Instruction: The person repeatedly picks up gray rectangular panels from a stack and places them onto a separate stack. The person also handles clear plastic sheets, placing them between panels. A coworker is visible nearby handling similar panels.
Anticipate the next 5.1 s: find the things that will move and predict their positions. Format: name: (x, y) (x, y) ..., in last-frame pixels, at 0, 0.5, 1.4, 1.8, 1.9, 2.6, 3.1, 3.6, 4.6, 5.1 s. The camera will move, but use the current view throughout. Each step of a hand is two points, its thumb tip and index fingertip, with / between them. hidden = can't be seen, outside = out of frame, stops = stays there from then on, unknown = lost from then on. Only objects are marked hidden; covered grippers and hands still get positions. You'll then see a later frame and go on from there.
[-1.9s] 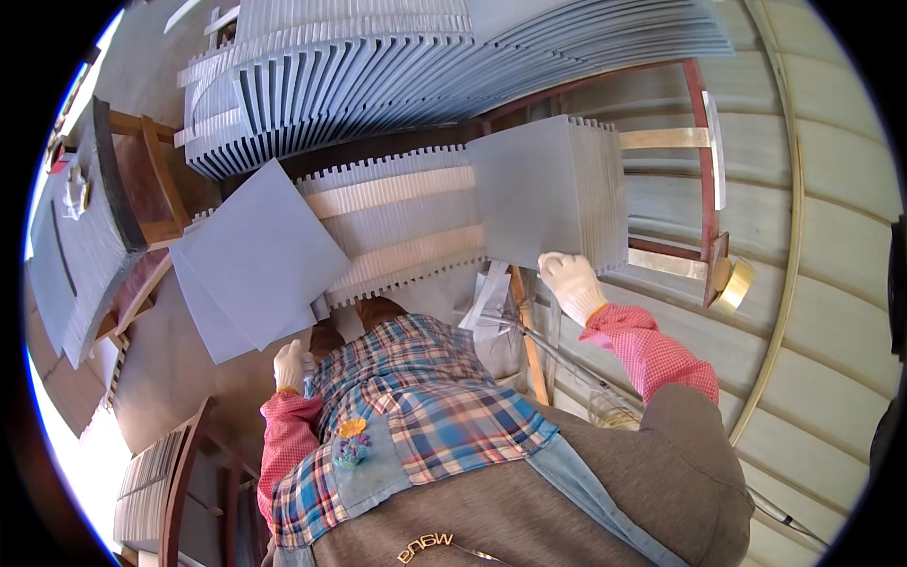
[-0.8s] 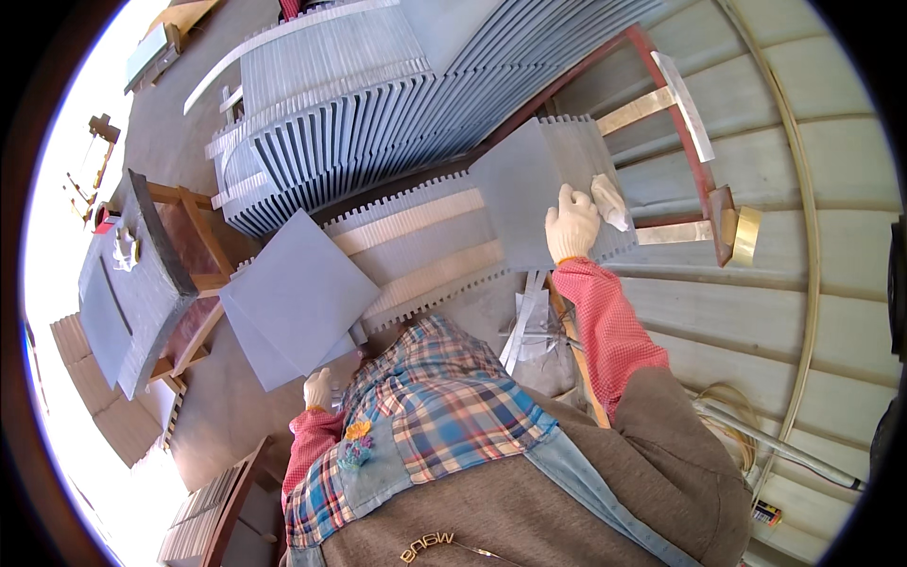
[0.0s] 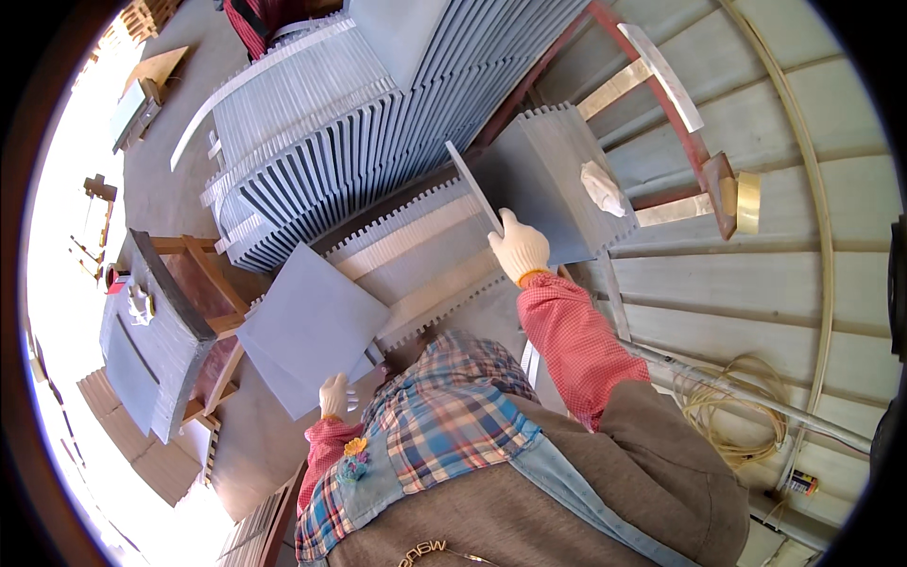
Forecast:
gray square panel: (475, 189) (461, 198) (386, 312) (347, 349) (336, 353) (321, 353) (313, 353) stops
crumpled white wiping cloth: (602, 189) (602, 189) (602, 189) (602, 189) (602, 189) (602, 189) (515, 133) (528, 226) (522, 272) (508, 241)
left hand: (343, 374)/(347, 380) (342, 389)/(347, 393) (336, 360)/(356, 362) (305, 400)/(323, 401) (296, 402)/(315, 403) (286, 394)/(299, 402) (301, 404)/(298, 414) (364, 439)/(374, 446) (375, 448)/(383, 452) (368, 443)/(377, 447)
right hand: (497, 234)/(508, 216) (473, 240)/(487, 238) (413, 293)/(409, 292) (387, 329)/(398, 320) (378, 332)/(390, 320) (551, 200)/(558, 167) (539, 140)/(519, 127) (541, 223)/(535, 221) (523, 272)/(521, 267) (512, 252)/(510, 242)

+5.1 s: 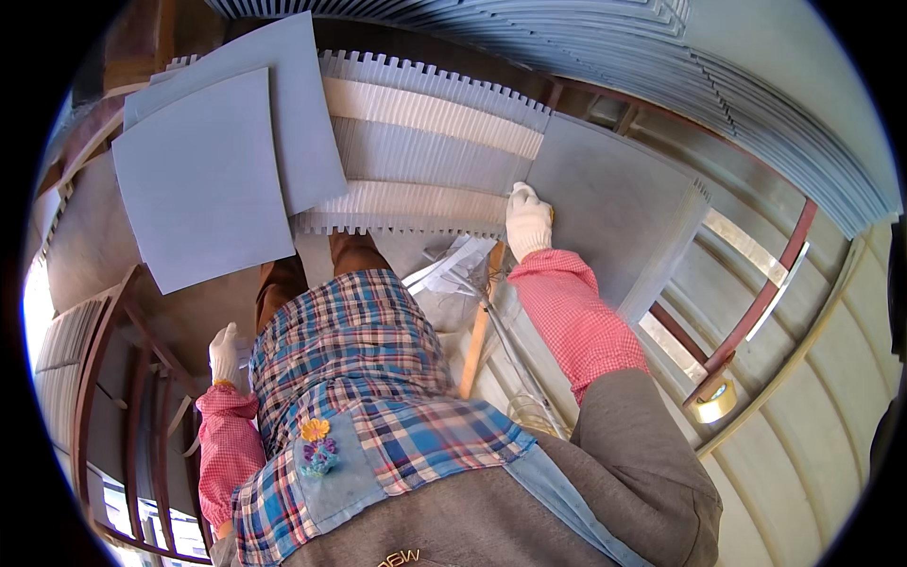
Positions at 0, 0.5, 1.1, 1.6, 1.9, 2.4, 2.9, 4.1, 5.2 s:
gray square panel: (602, 213) (602, 213) (602, 213) (602, 213) (602, 213) (599, 210) (601, 208) (580, 192) (253, 200)
crumpled white wiping cloth: (522, 194) (579, 122) (601, 265) (656, 265) stops
left hand: (230, 323)/(236, 326) (228, 315)/(235, 317) (224, 281)/(231, 288) (214, 265)/(220, 273) (212, 261)/(217, 262) (218, 265)/(223, 268) (223, 259)/(227, 264) (234, 255)/(237, 254) (183, 235)/(180, 236)
right hand: (514, 205)/(518, 193) (568, 139)/(568, 128) (605, 284)/(599, 272) (640, 275)/(664, 257) (613, 251)/(635, 242) (611, 253)/(632, 240) (607, 247)/(628, 238) (562, 231)/(566, 234) (319, 228)/(338, 224)

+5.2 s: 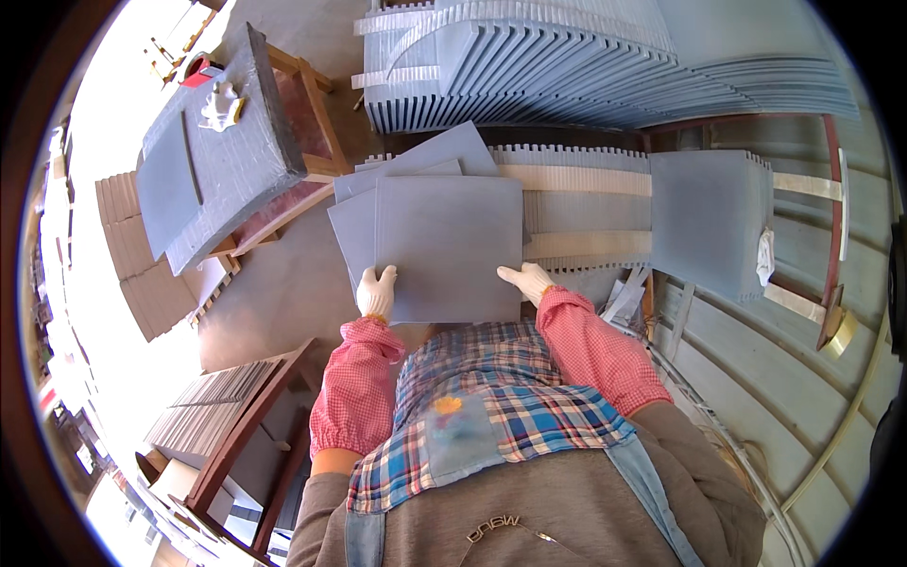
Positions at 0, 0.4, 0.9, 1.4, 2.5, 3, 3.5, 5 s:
gray square panel: (697, 220) (697, 220) (697, 220) (697, 220) (697, 220) (697, 220) (697, 220) (688, 203)
crumpled white wiping cloth: (765, 257) (765, 257) (765, 257) (753, 166) (666, 235) (659, 217) (712, 250) (769, 236)
left hand: (391, 266)/(384, 272) (397, 271)/(382, 274) (405, 289)/(392, 293) (425, 312)/(411, 319) (447, 340)/(449, 351) (445, 340)/(448, 351) (449, 316)/(452, 324) (434, 293)/(433, 301)
right hand: (501, 271)/(514, 274) (497, 267)/(518, 265) (726, 232)/(746, 221) (757, 176)/(753, 162) (665, 235)/(665, 230) (649, 223)/(650, 217) (704, 259)/(701, 252) (709, 221)/(719, 220)

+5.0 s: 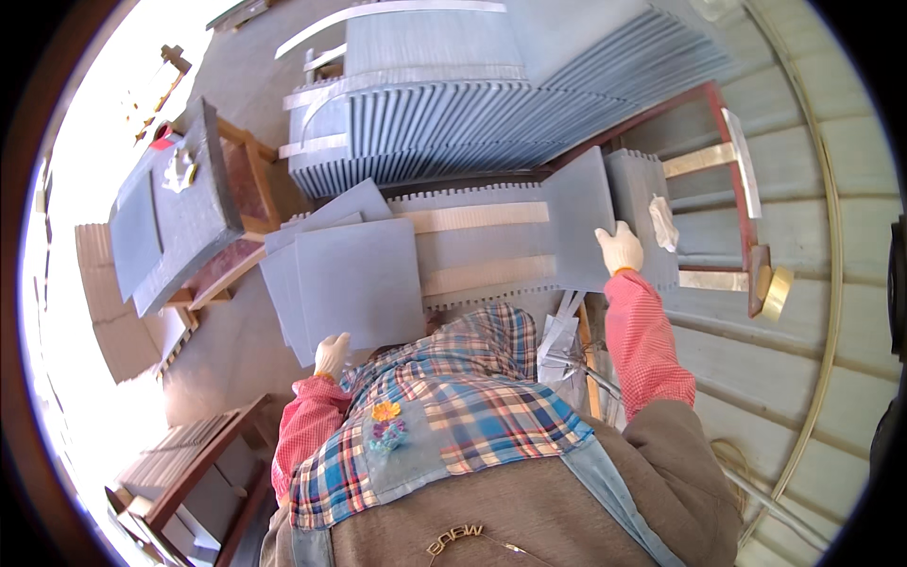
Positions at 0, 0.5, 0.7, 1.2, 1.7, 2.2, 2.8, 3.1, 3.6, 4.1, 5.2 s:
gray square panel: (581, 220) (530, 245) (426, 266) (321, 297) (313, 284) (325, 286) stops
crumpled white wiping cloth: (663, 224) (663, 224) (663, 224) (663, 224) (663, 224) (663, 224) (641, 155) (610, 208) (581, 185) (570, 236) (652, 192)
left hand: (346, 332)/(348, 341) (359, 332)/(358, 333) (351, 295)/(360, 296) (274, 309)/(279, 317) (275, 307)/(277, 314) (280, 309)/(281, 315) (319, 369)/(308, 382) (355, 371)/(348, 378) (366, 383)/(363, 390) (382, 403)/(383, 408) (371, 351)/(374, 353)
right hand: (601, 231)/(616, 228) (555, 246)/(563, 245) (473, 263)/(471, 258) (368, 295)/(389, 290) (358, 290)/(374, 292) (594, 243)/(614, 227) (643, 165)/(640, 147) (603, 229)/(605, 232) (580, 198)/(576, 191) (568, 245)/(566, 242) (656, 207)/(648, 187)

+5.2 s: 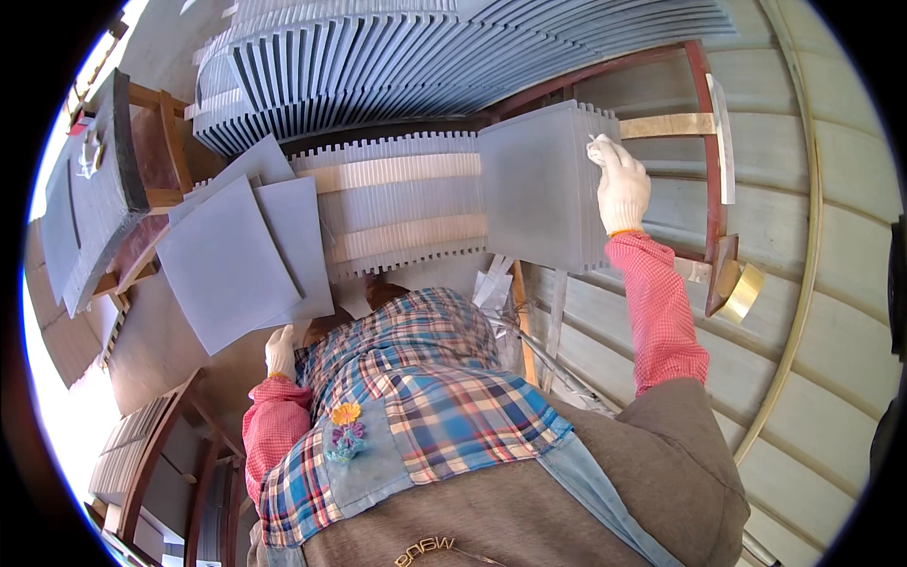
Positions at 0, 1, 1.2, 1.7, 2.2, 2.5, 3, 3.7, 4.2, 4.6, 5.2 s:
gray square panel: (531, 184) (531, 184) (530, 193) (528, 190) (525, 189) (525, 193) (428, 215) (252, 254) stops
crumpled white wiping cloth: (599, 150) (611, 184) stops
left hand: (287, 326)/(291, 327) (291, 323)/(292, 324) (294, 321)/(296, 322) (293, 317)/(296, 320) (289, 310)/(292, 312) (282, 318)/(286, 321) (291, 300)/(293, 300) (218, 293)/(216, 298) (230, 284)/(207, 292) (220, 214)/(189, 208) (259, 333)/(225, 336)
right hand: (603, 168)/(596, 145) (567, 216)/(580, 192) (566, 215)/(579, 190) (564, 216)/(579, 191) (561, 215)/(580, 188) (545, 181)/(558, 178) (464, 203)/(465, 200) (294, 234)/(305, 230) (306, 235)/(323, 231) (313, 233)/(321, 232) (373, 244)/(378, 238)

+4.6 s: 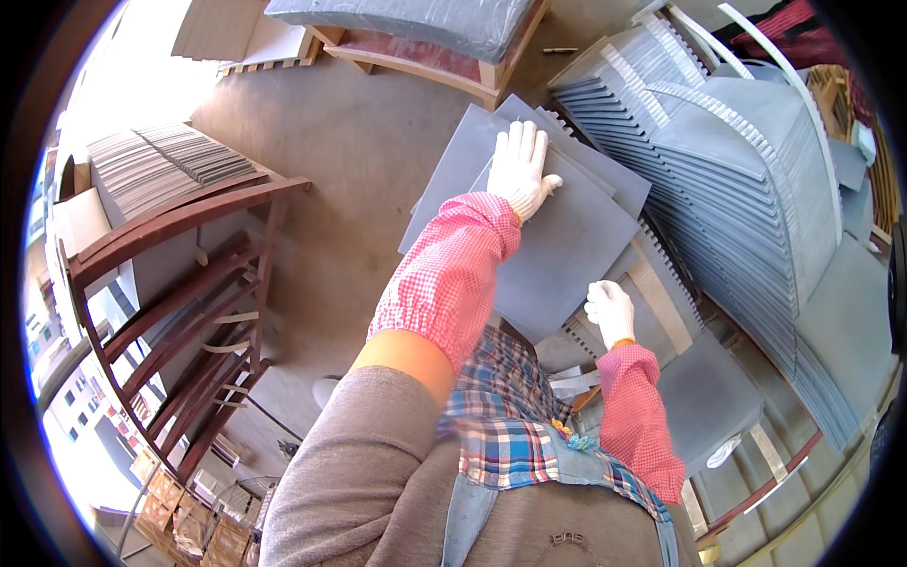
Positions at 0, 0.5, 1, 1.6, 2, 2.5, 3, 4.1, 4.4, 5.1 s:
crumpled white wiping cloth: (723, 452) (723, 452) (723, 452) (770, 400) (651, 405) (661, 372) (723, 344) (696, 428) (691, 447) (741, 430)
left hand: (558, 176)/(542, 130) (460, 282)/(432, 250) (434, 291)/(422, 296) (442, 307)/(432, 314) (432, 329)/(425, 334) (425, 342)/(418, 345) (432, 329)/(424, 328) (481, 290)/(470, 286) (484, 295)/(471, 293) (473, 283)/(459, 276)
right hand: (593, 286)/(591, 287) (608, 338)/(608, 331) (714, 426)/(729, 422) (764, 408)/(773, 394) (647, 406)/(650, 400) (651, 373)/(654, 366) (709, 349)/(712, 341) (679, 422)/(680, 421) (681, 448)/(679, 444) (735, 428)/(742, 422)

